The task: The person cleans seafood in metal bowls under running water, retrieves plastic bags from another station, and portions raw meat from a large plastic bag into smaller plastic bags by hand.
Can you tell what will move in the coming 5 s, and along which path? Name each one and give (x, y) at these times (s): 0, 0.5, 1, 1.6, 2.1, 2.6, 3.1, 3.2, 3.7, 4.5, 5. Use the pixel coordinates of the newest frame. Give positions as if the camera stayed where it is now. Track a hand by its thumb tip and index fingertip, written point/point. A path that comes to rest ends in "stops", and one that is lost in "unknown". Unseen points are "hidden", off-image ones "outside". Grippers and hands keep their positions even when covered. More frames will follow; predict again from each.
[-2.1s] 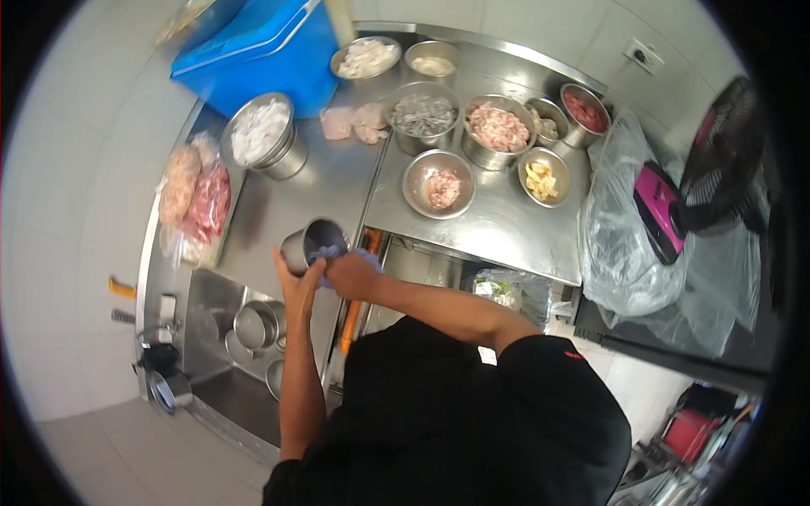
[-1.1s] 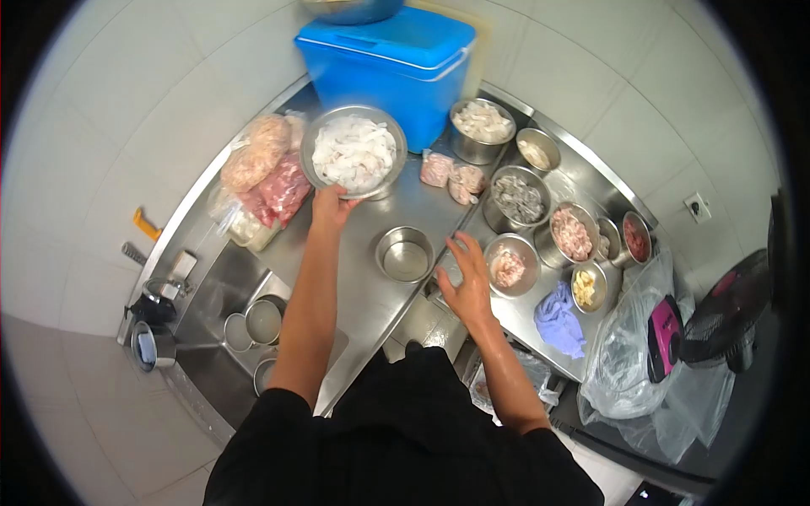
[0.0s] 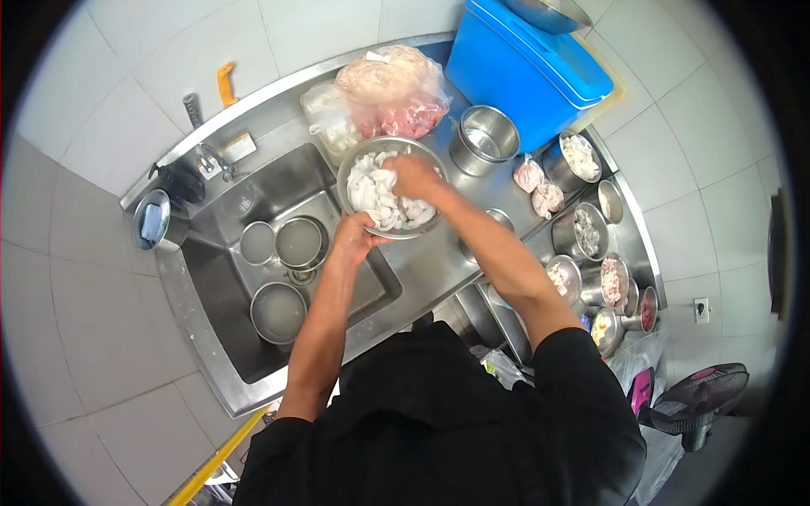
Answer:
small steel pot: (489, 233) (489, 233) (489, 233) (489, 233) (489, 233) (489, 233) (489, 233) (489, 233) (489, 233) (493, 239) (531, 264)
purple cloth: (586, 324) (586, 324) (586, 324) (586, 324) (586, 324) (586, 324) (586, 324) (586, 324) (586, 324) (586, 324) (592, 349)
steel colander bowl: (392, 187) (427, 189) (446, 181) (442, 174) (464, 174) (479, 179) (492, 192) (500, 198) (496, 139) (500, 125) (500, 125)
white squid pieces: (386, 192) (425, 188) (462, 185) (452, 178) (469, 180) (498, 193) (505, 207) (506, 213) (500, 243) (497, 239) (535, 261)
left hand: (372, 217)/(372, 194) (410, 220)/(417, 201) (440, 213)/(444, 195) (444, 211)/(430, 178) (466, 215)/(452, 182) (474, 221)/(465, 185) (484, 230)/(478, 187) (490, 232)/(487, 190) (497, 173)/(482, 139) (480, 243)/(474, 235) (512, 266)/(511, 255)
right hand: (397, 198)/(378, 164) (423, 205)/(405, 175) (506, 175)/(498, 159) (502, 233)/(497, 220) (483, 206)/(491, 188) (498, 211)/(526, 185) (496, 221)/(516, 202) (495, 216)/(511, 199) (499, 231)/(503, 222) (518, 265)/(522, 260) (582, 341)/(591, 334)

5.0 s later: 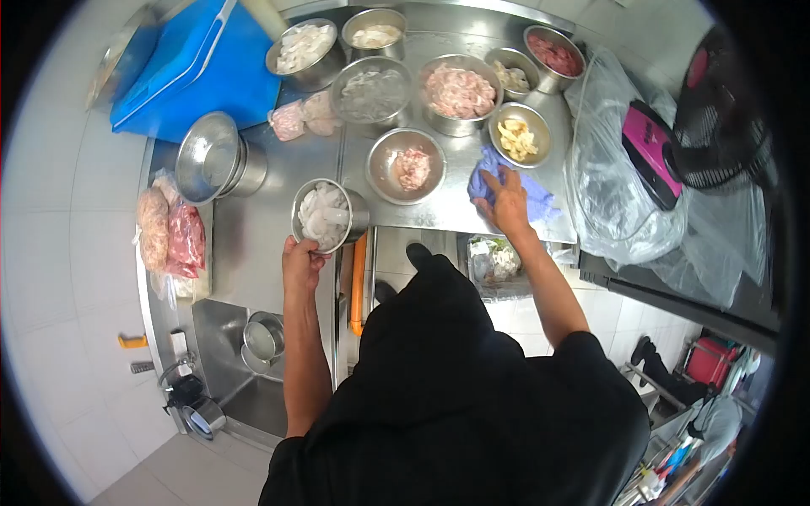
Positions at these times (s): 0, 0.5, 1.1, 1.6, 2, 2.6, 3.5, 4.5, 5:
small steel pot: (329, 215) (482, 287) (599, 432) (626, 463) (631, 475) stops
purple cloth: (509, 187) (550, 330) (557, 442) (536, 479) (515, 454) (532, 359) (480, 188) stops
white squid pieces: (324, 214) (478, 281) (599, 417) (626, 450) (632, 470) stops
left hand: (314, 241)/(308, 232) (449, 293)/(449, 273) (582, 407)/(592, 399) (624, 459)/(628, 451) (595, 432)/(601, 427) (389, 370)/(383, 359) (296, 279)/(292, 268) unknown
right hand: (489, 190)/(490, 174) (499, 322)/(528, 295) (595, 425)/(586, 419) (547, 484)/(545, 475) (532, 462)/(522, 456) (531, 369)/(538, 365) (369, 109)/(361, 77) unknown

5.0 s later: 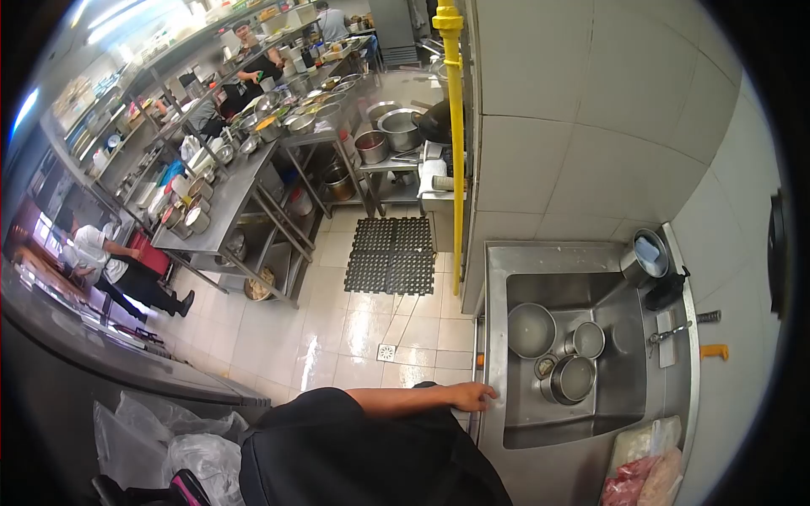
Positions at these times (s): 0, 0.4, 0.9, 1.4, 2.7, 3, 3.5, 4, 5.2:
steel colander bowl: outside outside outside outside outside outside outside (539, 484) (570, 309)
grey squid tentacles: hidden hidden hidden outside outside outside outside (536, 483) (570, 310)

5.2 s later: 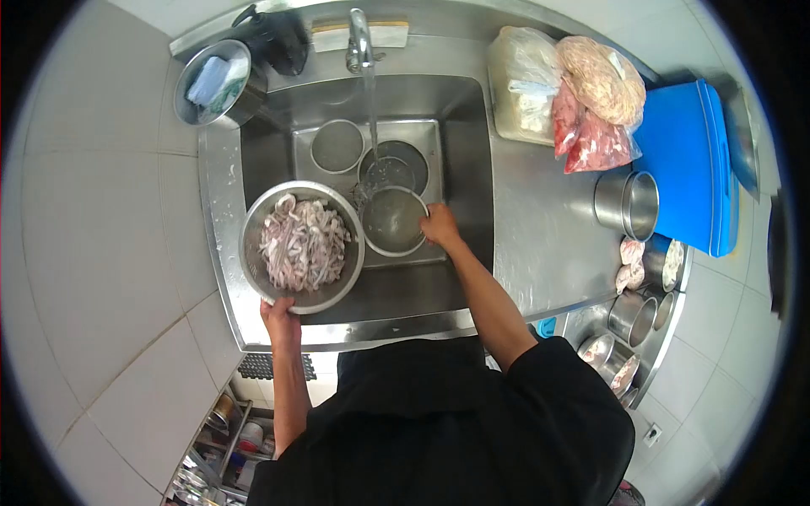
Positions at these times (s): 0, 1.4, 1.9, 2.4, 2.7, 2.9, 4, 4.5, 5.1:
steel colander bowl: (302, 247) (378, 164) (378, 164) (383, 166) (439, 191) (441, 192) (531, 307) hidden hidden
grey squid tentacles: (302, 244) (378, 164) (378, 164) (385, 165) (439, 193) (441, 194) (530, 308) hidden hidden
steel pot with cloudy water: (395, 221) (409, 248) (409, 248) (409, 248) (409, 248) (409, 248) (409, 248) hidden hidden
left hand: (291, 296)/(277, 273) (313, 67)/(304, 48) (363, 96)/(370, 96) (385, 180)/(379, 167) (449, 236)/(437, 217) (443, 235)/(431, 219) (569, 314)/(571, 305) (486, 399)/(492, 394) (449, 455)/(449, 449)
right hand: (426, 214)/(423, 216) (422, 201)/(429, 203) (485, 265)/(482, 255) (639, 323)/(646, 317) (639, 319)/(643, 307) (637, 324)/(642, 313) (540, 387)/(545, 381) (361, 432)/(353, 431) (344, 465)/(342, 462)

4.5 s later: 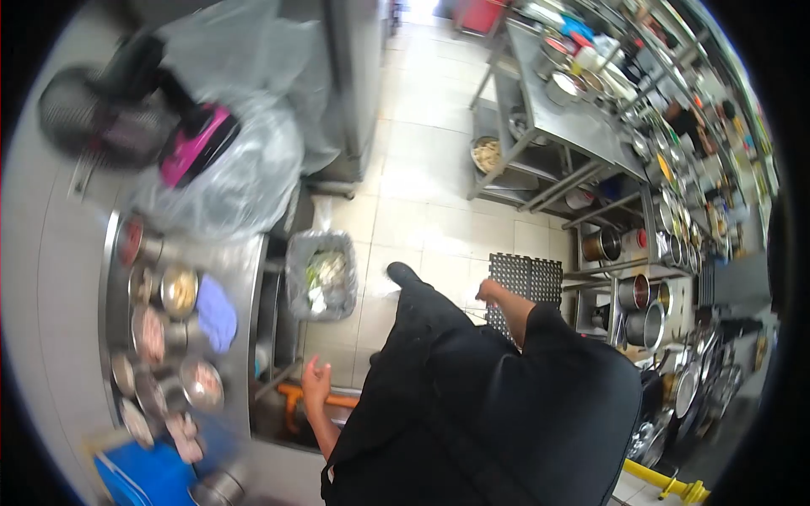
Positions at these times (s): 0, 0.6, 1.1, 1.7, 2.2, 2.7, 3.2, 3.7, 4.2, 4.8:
left hand: (327, 363)/(317, 354) (372, 197)/(370, 201) (427, 58)/(423, 60) (431, 23)/(429, 24) (490, 5)/(489, 7) (518, 24)/(516, 25) (583, 54)/(581, 56) (599, 67)/(595, 68) (612, 76)/(610, 77) (645, 78)/(646, 82)
right hand: (474, 296)/(484, 298) (509, 206)/(509, 208) (498, 112)/(500, 126) (491, 2)/(490, 6) (528, 14)/(528, 18) (579, 36)/(577, 39) (616, 62)/(615, 65) (635, 80)/(633, 83) (658, 91)/(658, 94) (662, 115)/(662, 117)

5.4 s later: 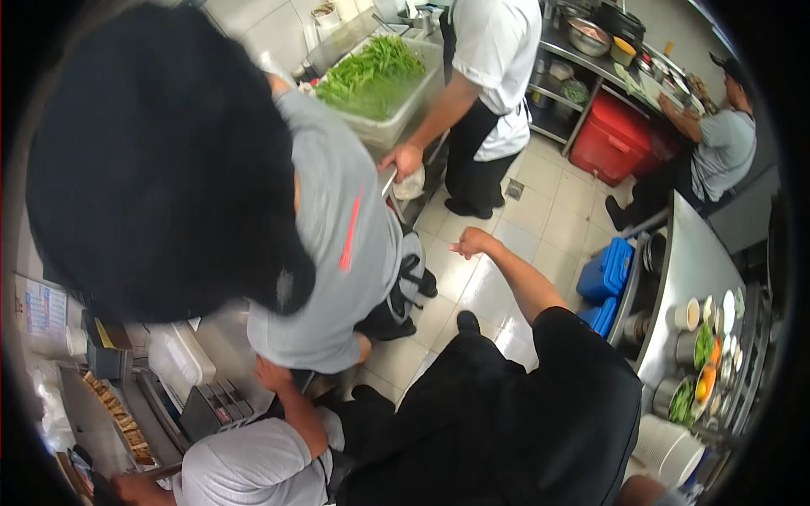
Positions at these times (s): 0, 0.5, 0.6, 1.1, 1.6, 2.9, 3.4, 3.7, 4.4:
clear plastic bags: hidden hidden hidden (244, 107) (249, 112) (236, 104) (334, 12) (453, 168) hidden
left hand: (278, 349)/(264, 340) (275, 361)/(260, 364) (285, 353)/(271, 360) (346, 346)/(341, 358) (372, 338)/(370, 347) (477, 311)/(480, 311) (460, 343)/(458, 349) (440, 388)/(436, 392) outside
right hand: (449, 249)/(464, 251) (302, 67)/(302, 66) (278, 67)/(277, 66) (223, 87)/(222, 83) (240, 100)/(234, 102) (221, 80)/(220, 80) (409, 111)/(416, 118) (450, 138)/(448, 144) (372, 390)/(378, 385)

